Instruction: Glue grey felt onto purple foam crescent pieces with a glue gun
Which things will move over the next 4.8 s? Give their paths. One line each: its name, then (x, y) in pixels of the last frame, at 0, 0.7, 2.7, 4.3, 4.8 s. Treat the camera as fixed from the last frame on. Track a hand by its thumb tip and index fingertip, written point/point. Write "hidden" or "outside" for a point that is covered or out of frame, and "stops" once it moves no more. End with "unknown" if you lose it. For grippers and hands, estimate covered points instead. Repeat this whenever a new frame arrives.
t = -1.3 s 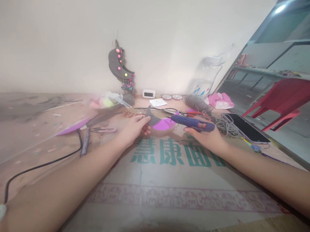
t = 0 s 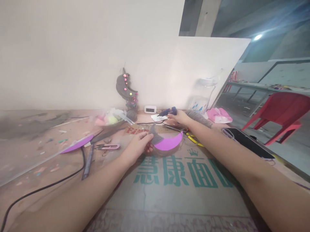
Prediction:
purple foam crescent half wrapped in grey yarn: (164, 142) (160, 131) (169, 154) stops
left hand: (155, 135)/(153, 141) (153, 132)/(151, 137) (157, 144)/(142, 151) unknown
right hand: (167, 115)/(170, 114) (172, 137)/(174, 135) unknown

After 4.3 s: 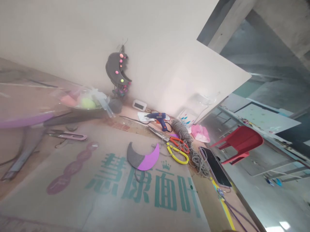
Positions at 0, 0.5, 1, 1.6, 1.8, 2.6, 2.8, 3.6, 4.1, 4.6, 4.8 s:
purple foam crescent half wrapped in grey yarn: (143, 160) (143, 160) (143, 160) (144, 166) (143, 159) (141, 139) (141, 140) (144, 145) (144, 161) (145, 163) (145, 166)

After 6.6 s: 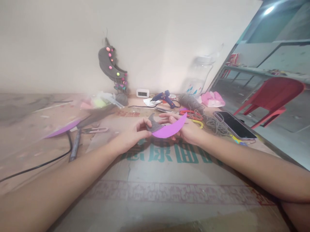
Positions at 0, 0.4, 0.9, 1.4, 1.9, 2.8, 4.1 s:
purple foam crescent half wrapped in grey yarn: (163, 130) (163, 133) (159, 125) (161, 124) (161, 123) (161, 125) (163, 134)
left hand: (152, 134)/(151, 128) (153, 130)/(153, 129) (151, 125)/(149, 122) (153, 128)/(148, 110) (154, 128)/(148, 108) (152, 127)/(152, 118) (150, 128)/(155, 132)
right hand: (169, 117)/(160, 117) (164, 128)/(162, 129) (171, 126)/(167, 118) (164, 126)/(168, 135) (164, 125)/(167, 135) (164, 126)/(168, 136) (163, 127)/(164, 129)

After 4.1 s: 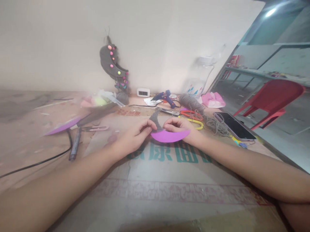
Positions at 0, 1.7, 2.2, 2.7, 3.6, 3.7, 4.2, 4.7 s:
purple foam crescent half wrapped in grey yarn: (164, 133) (155, 123) (155, 123) (155, 122) (152, 122) stops
dark blue glue gun: (164, 96) (164, 96) (163, 96) (175, 85) (180, 121) stops
left hand: (151, 128)/(155, 131) (150, 125)/(146, 105) (152, 125)/(152, 117) (152, 124)/(151, 117) (150, 123)/(149, 117) stops
right hand: (164, 126)/(164, 128) (180, 106)/(181, 106) (167, 104)/(168, 101) (173, 94)/(177, 100) (174, 127)/(177, 125) (174, 126)/(176, 123) (173, 127)/(174, 122) (172, 128)/(175, 123)

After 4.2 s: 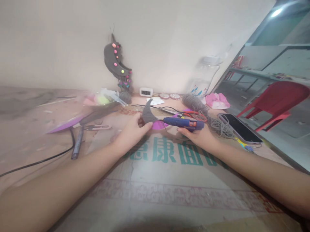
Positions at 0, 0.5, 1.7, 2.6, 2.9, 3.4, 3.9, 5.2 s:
purple foam crescent half wrapped in grey yarn: (155, 122) (155, 123) (157, 122) (157, 123) (157, 123) (156, 121) (156, 123) (164, 132)
dark blue glue gun: (183, 123) (183, 123) (188, 114) (167, 97) stops
left hand: (154, 123)/(152, 118) (154, 123)/(152, 118) (154, 123)/(152, 117) (155, 123)/(153, 119) (155, 123)/(153, 118) (152, 121)/(151, 116) (154, 122)/(152, 117) (159, 130)/(157, 113)
right hand: (177, 128)/(178, 122) (176, 129)/(178, 124) (183, 119)/(184, 124) (165, 101)/(166, 100) (168, 101)/(170, 97) (172, 130)/(178, 127) (175, 127)/(175, 123) (169, 130)/(169, 131)

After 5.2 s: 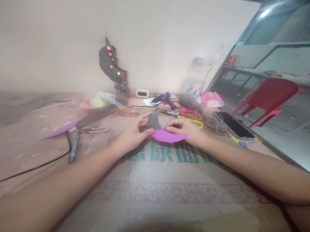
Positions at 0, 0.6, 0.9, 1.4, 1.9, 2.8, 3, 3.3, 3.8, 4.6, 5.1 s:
purple foam crescent half wrapped in grey yarn: (160, 132) (160, 132) (157, 125) (160, 123) (161, 120) (156, 128) (155, 127) (156, 131) (160, 137) (162, 135) (162, 139)
left hand: (155, 131)/(154, 114) (154, 129)/(154, 115) (152, 123)/(148, 117) (154, 128)/(152, 118) (147, 128)/(147, 122) (150, 120)/(150, 116) (150, 119)/(147, 117) (151, 122)/(150, 128) (156, 130)/(155, 133) (155, 127)/(152, 136) (156, 130)/(156, 119)
right hand: (165, 130)/(165, 131) (165, 130)/(166, 130) (172, 127)/(167, 117) (168, 123)/(171, 135) (170, 121)/(171, 134) (167, 134)/(160, 133) (172, 131)/(168, 131) (168, 126)/(167, 128) (164, 131)/(166, 138) (167, 124)/(169, 134) (164, 130)/(166, 135)

